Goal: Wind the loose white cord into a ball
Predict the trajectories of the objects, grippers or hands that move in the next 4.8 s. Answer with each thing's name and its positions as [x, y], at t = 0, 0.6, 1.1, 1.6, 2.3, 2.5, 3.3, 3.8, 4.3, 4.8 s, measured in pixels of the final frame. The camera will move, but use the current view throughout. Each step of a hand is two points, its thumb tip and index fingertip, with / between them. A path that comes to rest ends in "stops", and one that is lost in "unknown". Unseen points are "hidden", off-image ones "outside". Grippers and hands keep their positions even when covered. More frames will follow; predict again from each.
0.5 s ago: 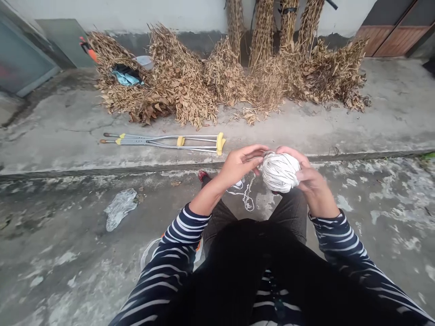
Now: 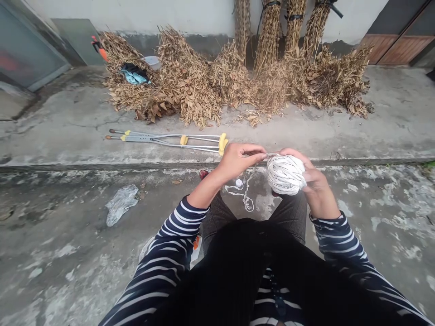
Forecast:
large ball of white cord: [285, 175] [284, 174] [276, 174] [272, 171] [272, 173] [275, 170] [276, 163] [288, 146] [301, 139] [290, 145]
left hand: [267, 155]/[264, 159] [268, 153]/[267, 154] [261, 147]/[267, 147] [258, 146]/[266, 150] [257, 143]/[265, 147] [260, 145]/[267, 149] [261, 142]/[266, 147] [262, 145]/[269, 147] [281, 147]/[285, 133] [274, 139]/[274, 146]
right hand: [298, 177]/[280, 155] [295, 175]/[277, 151] [286, 176]/[270, 150] [283, 176]/[268, 154] [285, 176]/[268, 152] [287, 172]/[273, 151] [286, 166]/[274, 147] [297, 146]/[288, 128] [311, 134]/[295, 126] [300, 141]/[286, 135]

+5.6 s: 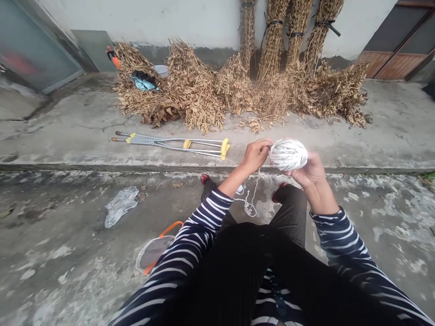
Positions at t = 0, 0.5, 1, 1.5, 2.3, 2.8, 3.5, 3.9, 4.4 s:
large ball of white cord: [288, 155] [286, 147] [272, 137] [284, 115] [281, 118] [283, 115] [282, 122] [278, 129] [279, 127]
left hand: [266, 148]/[274, 151] [272, 153]/[273, 155] [269, 144]/[267, 145] [275, 139]/[274, 142] [276, 140]/[274, 145] [276, 139]/[271, 144] [279, 155]/[277, 158] [277, 150]/[272, 156] [275, 148]/[272, 150]
right hand: [299, 154]/[286, 140] [291, 145]/[286, 132] [273, 140]/[272, 123] [284, 114]/[283, 98] [274, 123]/[278, 105] [284, 109]/[285, 103] [279, 123]/[281, 106] [269, 140]/[275, 115] [269, 141]/[281, 114]

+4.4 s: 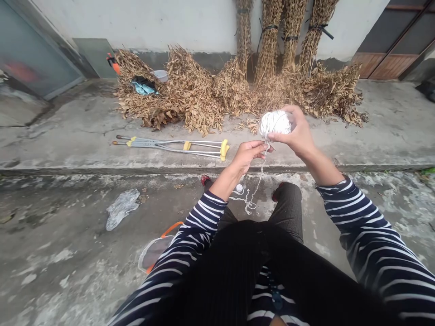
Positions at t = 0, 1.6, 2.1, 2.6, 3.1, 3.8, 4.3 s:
large ball of white cord: [275, 125] [346, 48] [338, 44] [336, 45] [302, 61] [311, 72] [289, 98]
left hand: [272, 145]/[269, 147] [251, 130]/[250, 136] [233, 160]/[228, 161] [266, 194]/[266, 192] [274, 124]/[273, 117] [247, 177]/[244, 172] [283, 115]/[280, 115]
right hand: [266, 137]/[277, 113] [320, 85]/[365, 24] [318, 63]/[358, 22] [315, 67]/[354, 23] [285, 80]/[312, 42] [301, 77]/[316, 53] [285, 97]/[287, 89]

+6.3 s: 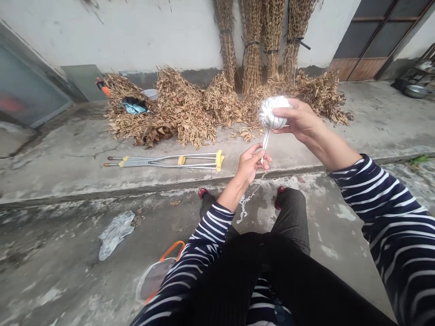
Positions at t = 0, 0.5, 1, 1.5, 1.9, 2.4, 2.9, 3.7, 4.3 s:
large ball of white cord: [275, 113] [271, 119] [264, 113] [269, 117] [267, 118] [260, 142] [254, 157] [267, 167] hidden
left hand: [268, 148]/[265, 147] [267, 148]/[268, 148] [259, 134]/[260, 136] [266, 153]/[267, 153] [263, 161]/[261, 163] [257, 168]/[257, 169] [246, 157]/[250, 158] [254, 176]/[245, 179] [252, 174]/[249, 177]
right hand: [269, 113]/[272, 104] [263, 127]/[272, 107] [251, 124]/[268, 100] [258, 130]/[272, 104] [256, 133]/[265, 102] [254, 155]/[258, 130] [249, 162]/[247, 148] [270, 175]/[257, 163] unknown

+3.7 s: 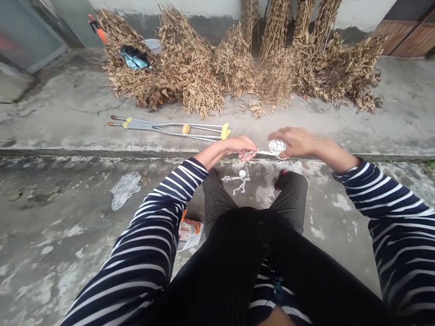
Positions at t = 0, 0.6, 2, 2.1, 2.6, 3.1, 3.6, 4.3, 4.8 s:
large ball of white cord: [277, 147] hidden [282, 130] [283, 127] [292, 123] [291, 124] [278, 144] [278, 153] [276, 154]
left hand: [262, 154]/[252, 156] [260, 152]/[256, 155] [263, 148]/[257, 154] [266, 146]/[259, 155] [269, 159]/[263, 170] [279, 158]/[272, 171] [258, 133]/[253, 150] [264, 156]/[267, 152] [260, 155]/[258, 160]

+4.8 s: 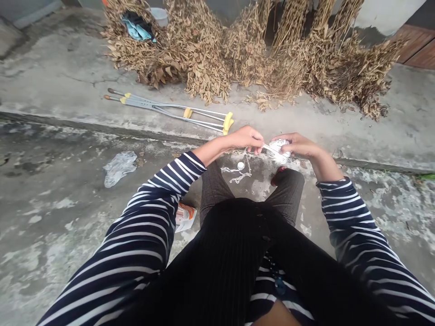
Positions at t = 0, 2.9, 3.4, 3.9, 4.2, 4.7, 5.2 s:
large ball of white cord: [279, 149] hidden outside outside outside [406, 19] [345, 68]
left hand: [264, 148]/[261, 153] [284, 135]/[288, 138] [303, 77]/[310, 85] [235, 60]/[239, 68] [303, 112]/[302, 118] [248, 117]/[249, 117] [298, 123]/[295, 119]

